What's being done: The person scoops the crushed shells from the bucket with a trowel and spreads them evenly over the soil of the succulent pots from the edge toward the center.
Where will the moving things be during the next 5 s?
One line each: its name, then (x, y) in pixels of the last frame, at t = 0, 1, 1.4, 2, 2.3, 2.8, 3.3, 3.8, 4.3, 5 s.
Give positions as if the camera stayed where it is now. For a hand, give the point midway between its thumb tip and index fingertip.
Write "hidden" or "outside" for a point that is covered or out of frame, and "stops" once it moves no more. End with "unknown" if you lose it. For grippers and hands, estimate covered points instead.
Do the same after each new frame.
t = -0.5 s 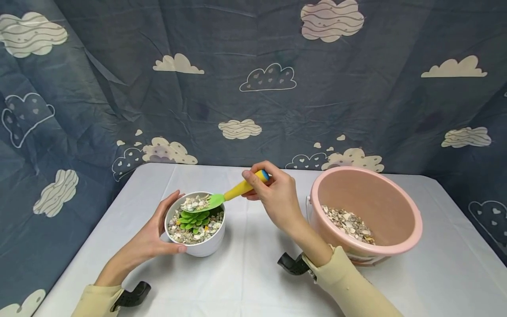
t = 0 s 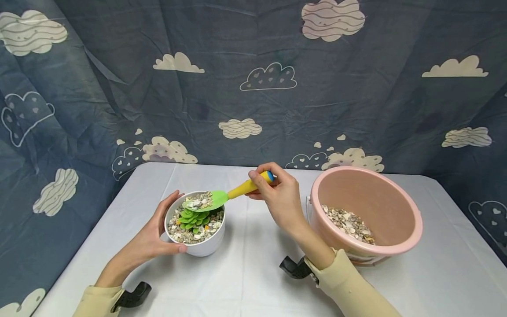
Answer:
green trowel with yellow handle: (227, 196) (235, 186) (234, 185) (232, 185) (230, 184) (228, 184) (232, 186) (233, 187) (235, 189) (240, 187)
right hand: (258, 175) (265, 172) (264, 173) (261, 177) (259, 178) (258, 181) (260, 185) (261, 189) (264, 194) (274, 185)

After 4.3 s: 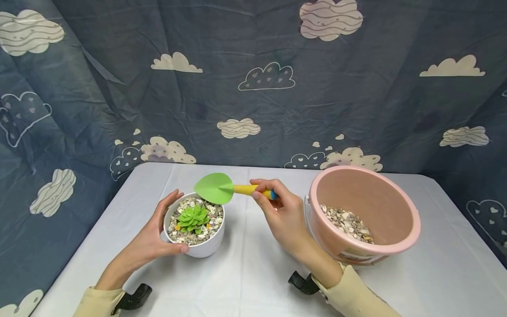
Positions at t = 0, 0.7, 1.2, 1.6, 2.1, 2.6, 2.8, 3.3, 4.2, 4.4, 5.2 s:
green trowel with yellow handle: (234, 188) (239, 187) (259, 184) (305, 180) (355, 168) (389, 155) (394, 161) (378, 175) (357, 211) (354, 211) (349, 213)
right hand: (262, 194) (273, 185) (306, 183) (358, 179) (416, 162) (459, 137) (464, 135) (426, 148) (368, 173) (364, 174) (357, 173)

